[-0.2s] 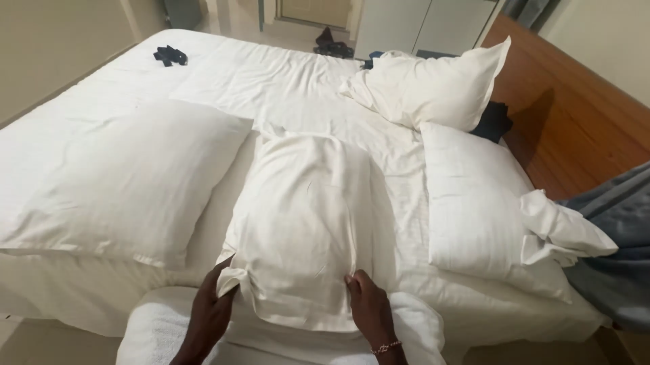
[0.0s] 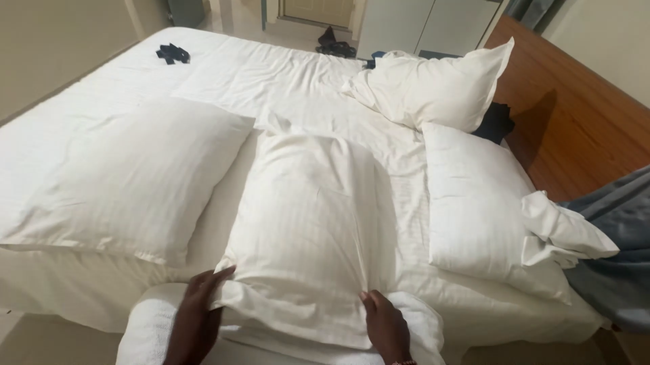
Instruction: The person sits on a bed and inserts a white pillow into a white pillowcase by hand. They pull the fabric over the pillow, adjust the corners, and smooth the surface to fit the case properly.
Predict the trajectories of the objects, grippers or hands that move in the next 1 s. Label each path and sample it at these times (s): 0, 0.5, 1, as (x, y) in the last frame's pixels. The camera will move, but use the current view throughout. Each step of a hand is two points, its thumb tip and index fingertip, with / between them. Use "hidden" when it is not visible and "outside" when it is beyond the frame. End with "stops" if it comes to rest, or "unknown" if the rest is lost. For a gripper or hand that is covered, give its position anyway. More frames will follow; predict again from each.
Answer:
left hand: (214, 311)/(230, 270) (189, 300)/(175, 290) (258, 361)/(259, 353)
right hand: (368, 294)/(369, 297) (334, 288)/(351, 270) (267, 320)/(270, 309)

